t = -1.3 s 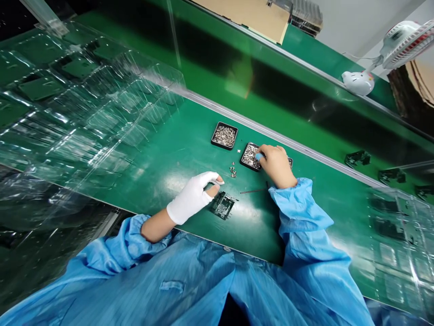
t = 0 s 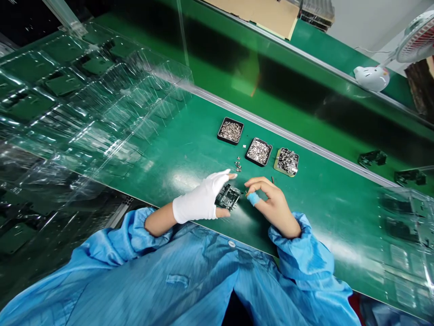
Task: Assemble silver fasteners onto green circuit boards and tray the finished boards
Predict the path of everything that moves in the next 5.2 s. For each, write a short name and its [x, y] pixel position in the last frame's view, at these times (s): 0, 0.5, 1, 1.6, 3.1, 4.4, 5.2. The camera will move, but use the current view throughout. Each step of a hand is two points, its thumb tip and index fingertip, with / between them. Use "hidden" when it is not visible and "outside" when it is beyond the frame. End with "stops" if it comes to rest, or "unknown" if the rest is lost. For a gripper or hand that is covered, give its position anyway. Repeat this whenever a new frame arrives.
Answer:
green circuit board: [229, 197] [232, 199] [229, 202] [234, 195] [239, 188] [243, 195] [235, 195]
black L-shaped hex key: [272, 179] [272, 179] [272, 179] [261, 187] hidden hidden [266, 184]
left hand: [234, 212]/[237, 179] [230, 203]/[236, 191] [228, 191]/[229, 193] [231, 212]/[230, 179] [234, 213]/[232, 176] [238, 191]/[236, 191] [232, 191]/[240, 184]
right hand: [248, 193]/[247, 196] [246, 198]/[238, 196] [242, 199]/[234, 195] [255, 186]/[249, 185] [247, 196]/[248, 196] [265, 190]/[256, 187] [243, 190]/[238, 189]

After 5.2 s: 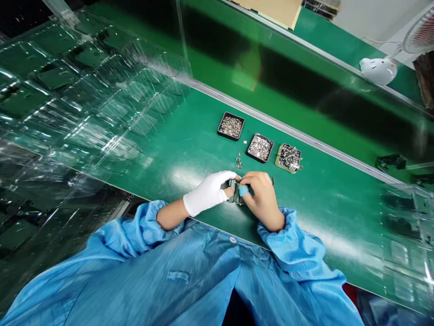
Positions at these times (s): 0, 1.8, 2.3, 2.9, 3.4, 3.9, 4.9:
green circuit board: hidden hidden [23, 92] [213, 184] [230, 191] stops
left hand: [233, 188]/[240, 181] [164, 158]/[172, 160] [0, 64]/[5, 63] [208, 201]/[218, 177] [237, 151]/[239, 153] [237, 153]/[237, 159] [231, 196]/[236, 180]

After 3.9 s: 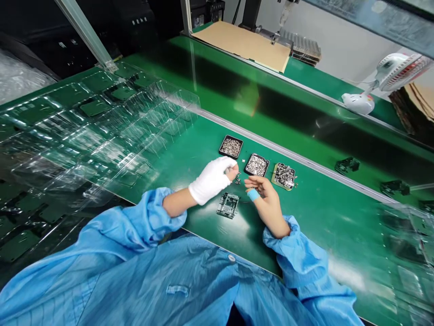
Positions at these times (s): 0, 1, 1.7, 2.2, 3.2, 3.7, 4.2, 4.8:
left hand: [235, 170]/[235, 175] [229, 210]/[234, 195] [228, 217]/[235, 199] [233, 203]/[237, 200] [228, 202]/[231, 199] [220, 186]/[222, 185] [221, 185]/[224, 185] [223, 182]/[227, 185]
right hand: [247, 188]/[248, 179] [241, 206]/[239, 208] [239, 205]/[236, 206] [238, 205]/[238, 207] [239, 204]/[233, 200] [263, 170]/[259, 173] [262, 172]/[255, 169] [262, 166]/[259, 168]

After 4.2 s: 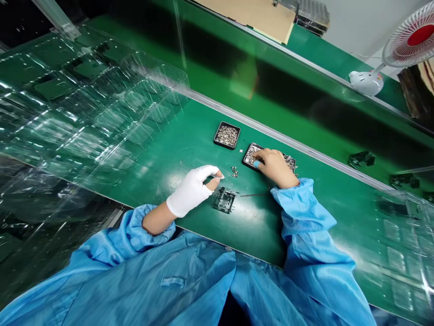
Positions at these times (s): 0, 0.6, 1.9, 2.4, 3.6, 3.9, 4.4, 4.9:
black L-shaped hex key: [254, 195] [254, 195] [254, 195] [254, 195] [236, 196] [237, 196] [247, 200] [264, 205]
left hand: [217, 179]/[220, 179] [219, 176]/[223, 179] [226, 208]/[233, 193] [226, 201]/[230, 196] [218, 212]/[220, 193] [220, 214]/[221, 193] [227, 214]/[224, 190] [221, 208]/[231, 190]
right hand: [261, 162]/[253, 159] [262, 157]/[258, 158] [240, 199]/[237, 200] [238, 203]/[233, 202] [241, 202]/[236, 203] [243, 205]/[238, 205] [243, 199]/[240, 196] [277, 185]/[270, 180]

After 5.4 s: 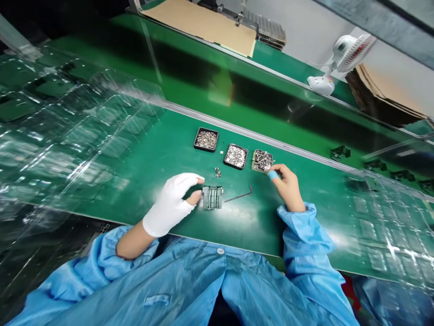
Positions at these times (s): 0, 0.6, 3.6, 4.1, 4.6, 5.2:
green circuit board: hidden hidden [103, 148] [217, 204] stops
left hand: [199, 189]/[203, 182] [210, 192]/[217, 185] [124, 183]/[154, 171] [204, 169]/[206, 171] [212, 166]/[214, 169] [212, 168]/[212, 169]
right hand: [269, 173]/[267, 173] [218, 188]/[216, 191] [241, 182]/[238, 165] [212, 220]/[212, 187] [234, 191]/[231, 175] [238, 167]/[236, 166]

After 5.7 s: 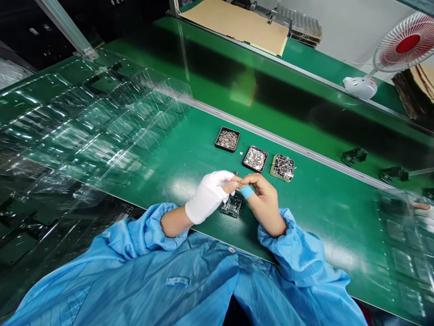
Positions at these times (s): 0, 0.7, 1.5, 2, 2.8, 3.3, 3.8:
green circuit board: [232, 206] [232, 204] [230, 204] [230, 204] [235, 201] [228, 195] [228, 195]
small silver fastener: [240, 184] [263, 187] [237, 201] hidden hidden hidden hidden
left hand: [241, 183]/[239, 183] [234, 212]/[234, 183] [230, 210]/[236, 193] [231, 208]/[239, 191] [237, 208]/[239, 188] [219, 182]/[219, 170] [223, 177]/[227, 172]
right hand: [241, 185]/[240, 185] [260, 186]/[260, 190] [241, 201]/[238, 203] [242, 198]/[239, 200] [249, 191]/[247, 189] [301, 165]/[295, 163] [262, 161]/[257, 163]

